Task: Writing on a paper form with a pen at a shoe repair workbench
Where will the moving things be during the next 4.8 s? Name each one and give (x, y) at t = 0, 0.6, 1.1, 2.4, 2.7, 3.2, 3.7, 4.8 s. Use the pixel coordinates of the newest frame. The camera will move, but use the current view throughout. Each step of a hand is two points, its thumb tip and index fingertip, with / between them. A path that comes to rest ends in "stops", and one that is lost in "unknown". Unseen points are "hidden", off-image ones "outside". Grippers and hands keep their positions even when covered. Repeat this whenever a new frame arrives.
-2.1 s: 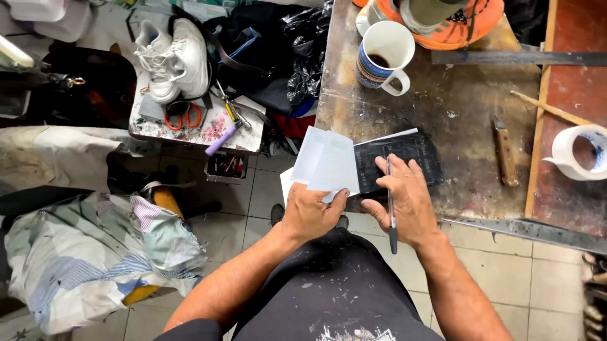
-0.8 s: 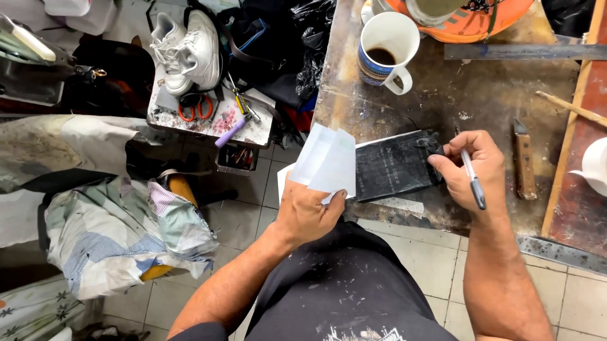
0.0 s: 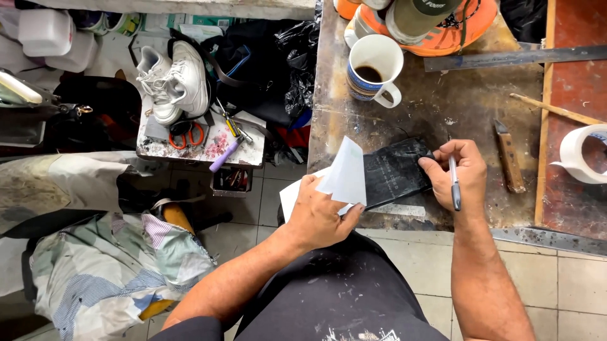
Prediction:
ballpoint pen with black cap: (453, 176) (500, 199) (477, 204) (477, 200) (474, 206) (479, 210) (481, 218) (452, 188)
black carbon paper sheet: (396, 172) (413, 174) stops
left hand: (358, 206)/(350, 205) (381, 211)/(371, 192) (392, 228)/(395, 186) (388, 228)/(394, 189) (384, 227)/(393, 189) (386, 225)/(393, 191) (384, 226)/(392, 191) (377, 223)/(385, 183)
right hand: (425, 158)/(445, 149) (477, 166)/(481, 169) (458, 175)/(476, 180) (463, 175)/(480, 175) (455, 175)/(470, 181) (466, 179)/(475, 181) (454, 193)/(446, 182) (406, 168)/(409, 171)

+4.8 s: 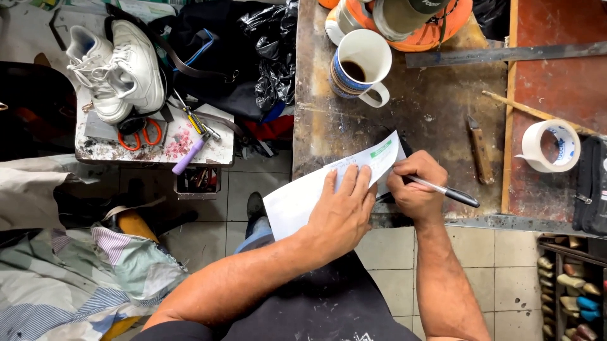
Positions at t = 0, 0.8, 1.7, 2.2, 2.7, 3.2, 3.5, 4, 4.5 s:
ballpoint pen with black cap: (438, 189) (446, 193) (436, 190) (437, 193) (438, 191) (422, 222) (332, 255) (413, 220) (387, 254)
left hand: (367, 226)/(372, 186) (378, 219)/(380, 191) (365, 225)/(373, 185) (365, 225)/(372, 184) (366, 225)/(373, 184) (338, 256)/(334, 200) (302, 280)/(314, 271) (355, 209)/(350, 202) (353, 207)/(351, 200)
right hand: (392, 169)/(396, 173) (400, 167)/(408, 178) (396, 166)/(401, 173) (397, 164)/(402, 173) (400, 166)/(403, 173) (412, 195)/(400, 187) (312, 249)/(311, 229) (398, 198)/(408, 194) (368, 237)/(374, 239)

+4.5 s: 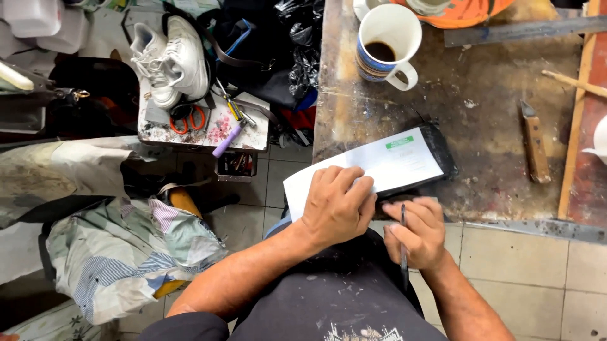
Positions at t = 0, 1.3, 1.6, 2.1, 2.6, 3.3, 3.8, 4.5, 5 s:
ballpoint pen with black cap: (404, 246) (436, 236) (404, 193) (414, 191) (430, 169) (424, 176) (421, 175) (452, 147) (430, 168)
white receipt book: (364, 173) (362, 176) (361, 171) (355, 174) (359, 178) (369, 170) (365, 172) (381, 172) (369, 179)
left hand: (370, 193)/(367, 186) (372, 228)/(361, 190) (361, 229)/(365, 191) (340, 238)/(359, 191) (345, 204)/(356, 191) (250, 177)/(212, 141) (161, 113)/(146, 89) unknown
right hand: (386, 227)/(391, 229) (424, 211)/(434, 214) (387, 173)/(396, 160) (403, 174)/(414, 158) (409, 168)/(424, 158) (410, 163)/(420, 153) (406, 164)/(418, 153) (420, 157)/(435, 141) (408, 163)/(423, 152)

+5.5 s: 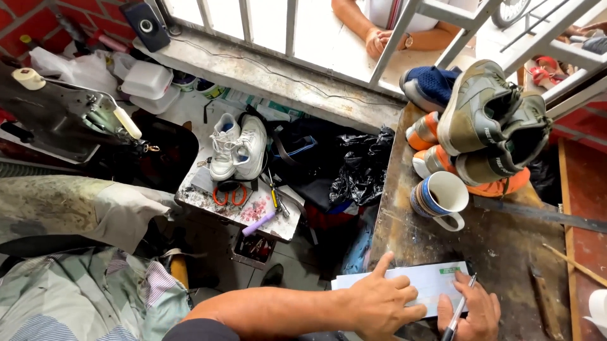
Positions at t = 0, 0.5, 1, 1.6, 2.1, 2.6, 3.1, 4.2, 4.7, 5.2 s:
ballpoint pen with black cap: (460, 307) (460, 310) (473, 290) (465, 305) (463, 316) (463, 310) (453, 298) (456, 301) stops
left hand: (406, 338)/(417, 309) (431, 289)/(428, 294) (366, 154)/(373, 168) (305, 244)/(302, 234) outside/(416, 317) outside/(417, 318) outside/(415, 317) outside/(418, 317) stops
right hand: (443, 294)/(454, 286) (443, 296)/(456, 287) (446, 294)/(461, 286) (446, 293)/(462, 283) (442, 295)/(459, 289) (418, 284)/(419, 286) (409, 277)/(415, 280) (416, 278)/(418, 280) (418, 280)/(420, 282) (422, 279)/(422, 281)

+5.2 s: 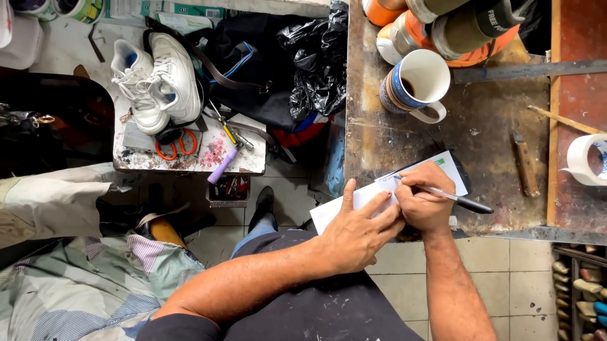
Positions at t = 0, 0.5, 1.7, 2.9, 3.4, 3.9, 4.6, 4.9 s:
ballpoint pen with black cap: (444, 195) (470, 181) (451, 192) (463, 201) (437, 202) stops
white receipt book: (389, 196) (378, 205) (387, 195) stops
left hand: (370, 259)/(403, 220) (382, 240)/(400, 219) (367, 253)/(400, 219) stops
right hand: (403, 180)/(404, 183) (418, 174)/(426, 174) (411, 177)/(413, 180) (417, 180)/(416, 185) (396, 188)/(398, 191) (401, 186)/(402, 187) stops

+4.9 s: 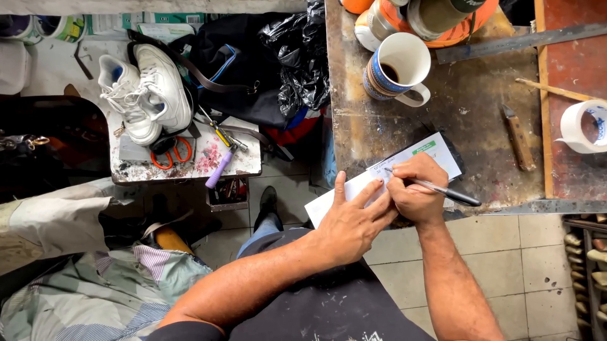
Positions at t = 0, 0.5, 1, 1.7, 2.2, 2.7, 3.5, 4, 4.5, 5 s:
ballpoint pen with black cap: (432, 187) (436, 185) (441, 181) (441, 183) (440, 184) (441, 183) (443, 183) (463, 183) (497, 198) (440, 195)
right hand: (395, 173)/(396, 175) (398, 173)/(398, 175) (402, 171)/(403, 172) (402, 169)/(403, 174) (404, 168)/(404, 171) (405, 167)/(406, 171) (407, 167)/(408, 171) (417, 165)/(421, 170) (454, 174)/(463, 180) (400, 179)/(404, 184)

